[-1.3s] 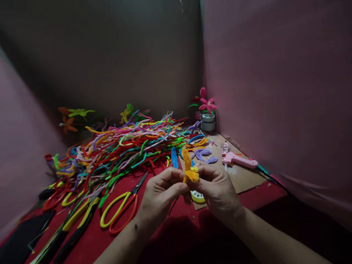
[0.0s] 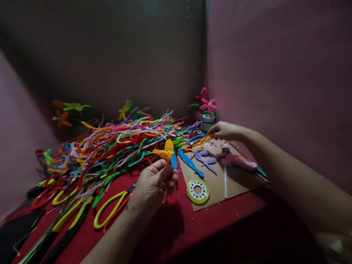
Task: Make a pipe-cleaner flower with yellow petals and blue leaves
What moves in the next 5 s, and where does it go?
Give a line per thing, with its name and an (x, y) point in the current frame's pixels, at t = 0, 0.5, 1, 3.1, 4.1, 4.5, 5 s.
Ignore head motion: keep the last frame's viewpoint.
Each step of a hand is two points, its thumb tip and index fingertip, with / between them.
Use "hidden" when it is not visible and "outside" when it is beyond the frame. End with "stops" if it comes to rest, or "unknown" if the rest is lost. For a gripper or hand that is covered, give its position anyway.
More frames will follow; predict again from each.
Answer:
yellow pipe-cleaner flower: (167, 155) (184, 166) (180, 161) (184, 163) stops
pink hot glue gun: (231, 159) (231, 159) (231, 159) (234, 192) (235, 194) (233, 197) (234, 200)
yellow pipe-cleaner petal: (208, 139) (197, 162) (195, 167) (196, 164) stops
left hand: (175, 166)/(172, 170) (187, 178)/(188, 176) (186, 173)/(185, 175) (184, 175)/(184, 181) stops
right hand: (213, 137)/(207, 138) (199, 153)/(196, 155) (197, 162)/(194, 163) (237, 206)/(230, 187) (239, 211)/(232, 192) (238, 211)/(231, 195) (241, 214)/(232, 197)

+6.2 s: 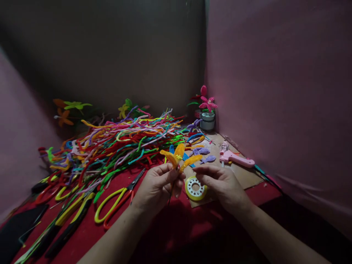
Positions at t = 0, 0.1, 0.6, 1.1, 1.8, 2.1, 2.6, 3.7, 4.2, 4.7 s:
yellow pipe-cleaner flower: (178, 158) (180, 159) (181, 161) (182, 163) (183, 166) (185, 171) (187, 173) (183, 169) (163, 148) (164, 148)
yellow pipe-cleaner petal: (193, 159) (195, 162) (196, 163) (195, 161) (194, 163) (197, 168) (199, 174) (195, 165) (173, 143) (174, 145)
left hand: (180, 169)/(180, 173) (180, 171)/(183, 175) (182, 173)/(184, 177) (181, 174)/(181, 176) (183, 178)/(180, 182) (185, 184)/(186, 187) (186, 191)/(183, 196) (183, 177)/(180, 187) (167, 160)/(164, 167) (167, 159)/(167, 164)
right hand: (198, 176)/(194, 171) (189, 176)/(186, 171) (185, 175)/(183, 171) (182, 172)/(183, 173) (183, 176)/(184, 179) (184, 181)/(182, 180) (186, 184)/(184, 184) (185, 182)/(175, 183) (197, 143)/(197, 141) (205, 139)/(199, 139)

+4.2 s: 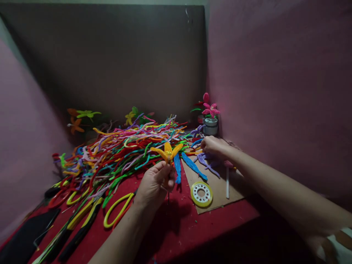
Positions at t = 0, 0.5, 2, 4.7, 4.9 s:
yellow pipe-cleaner flower: (168, 153) (169, 154) (173, 156) (179, 158) (179, 159)
pink hot glue gun: (233, 161) (233, 161) (232, 162) (222, 195) (222, 195)
yellow pipe-cleaner petal: (178, 149) (179, 151) (181, 152) (185, 153) (185, 153)
yellow pipe-cleaner petal: (199, 151) (204, 147) (189, 160) (191, 166) (191, 167)
left hand: (173, 165)/(170, 172) (173, 165)/(172, 169) (177, 168)/(177, 169) (180, 170)/(179, 176) (180, 170)/(179, 175)
right hand: (201, 148)/(201, 146) (208, 144)/(203, 144) (240, 169)/(233, 155) (229, 214)/(223, 204) (229, 216)/(222, 194)

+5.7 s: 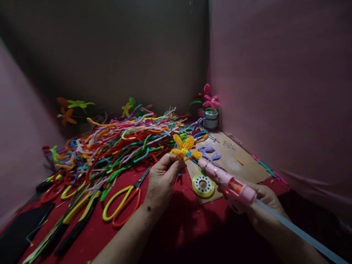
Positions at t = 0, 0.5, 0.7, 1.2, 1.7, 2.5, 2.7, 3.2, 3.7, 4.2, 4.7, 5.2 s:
yellow pipe-cleaner flower: (182, 149) (172, 144) (167, 143) (171, 144) (182, 149) (188, 152) (188, 151) (187, 152) (189, 159) (194, 167) (193, 163) (198, 171)
pink hot glue gun: (230, 183) (239, 170) (235, 153) stops
yellow pipe-cleaner petal: (189, 143) (179, 138) (175, 137) (179, 138) (190, 144) (192, 144) (191, 144) (187, 143) (183, 147) (187, 154) hidden hidden
yellow pipe-cleaner petal: (196, 155) (192, 149) (189, 148) (195, 149) (205, 155) (196, 153) (197, 151) (197, 151) (196, 150) (202, 157) hidden hidden
left hand: (184, 160)/(183, 166) (175, 155)/(175, 159) (174, 152)/(172, 156) (178, 155)/(176, 155) (187, 161)/(188, 163) (185, 165)/(182, 169) (185, 165)/(182, 167) (187, 169)/(183, 168) (191, 171)/(191, 167) (195, 180)/(194, 177) (191, 173)/(188, 174) (193, 176)/(190, 179)
right hand: (235, 205)/(227, 183) (245, 183)/(238, 166) (242, 159)/(236, 150) (221, 158)/(215, 158) (192, 161)/(192, 160) (190, 165)/(186, 171) (188, 164)/(184, 169) (186, 163)/(187, 167) (188, 168)/(186, 164) (191, 176)/(191, 179) (193, 174)/(188, 163) (196, 180)/(188, 171)

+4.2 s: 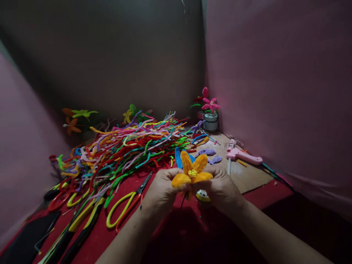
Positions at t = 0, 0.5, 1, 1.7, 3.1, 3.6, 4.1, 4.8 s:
yellow pipe-cleaner flower: (193, 172) (192, 168) (197, 177) (185, 160) (177, 165) (160, 175) (156, 169) (194, 157)
left hand: (194, 186)/(193, 182) (190, 179)/(187, 180) (192, 182)/(189, 185) (189, 175)/(185, 179) (187, 181)/(187, 183) (165, 190)/(158, 195) (164, 184)/(160, 186) (199, 173)/(202, 180)
right hand: (190, 182)/(190, 185) (192, 180)/(186, 169) (195, 186)/(187, 177) (187, 184)/(183, 166) (189, 190)/(189, 192) (163, 195)/(164, 199) (158, 193)/(157, 193) (198, 176)/(194, 186)

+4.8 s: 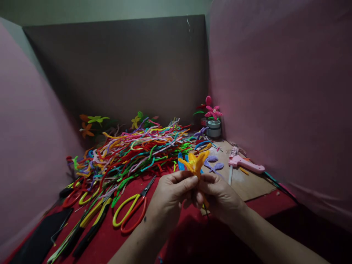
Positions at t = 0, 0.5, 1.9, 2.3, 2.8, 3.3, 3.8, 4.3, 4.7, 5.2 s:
yellow pipe-cleaner flower: (195, 164) (194, 164) (196, 171) (194, 170) (199, 167) (187, 157) (175, 153) (174, 154) (173, 154) (183, 162)
yellow pipe-cleaner petal: (207, 147) (207, 147) (207, 147) (207, 147) (207, 147) (207, 147) (207, 148) (208, 150) (208, 150) (194, 156)
left hand: (198, 179)/(201, 186) (192, 174)/(193, 182) (199, 185)/(201, 179) (197, 182)/(199, 180) (203, 179)/(205, 183) (195, 169)/(194, 170) (181, 162)/(180, 164) (180, 163)/(179, 164) (179, 163)/(178, 164) (189, 171)/(192, 169)
right hand: (198, 181)/(194, 191) (194, 182)/(189, 186) (201, 185)/(199, 175) (200, 178)/(199, 173) (208, 179)/(205, 176) (216, 152)/(215, 149) (204, 148)/(203, 146) unknown

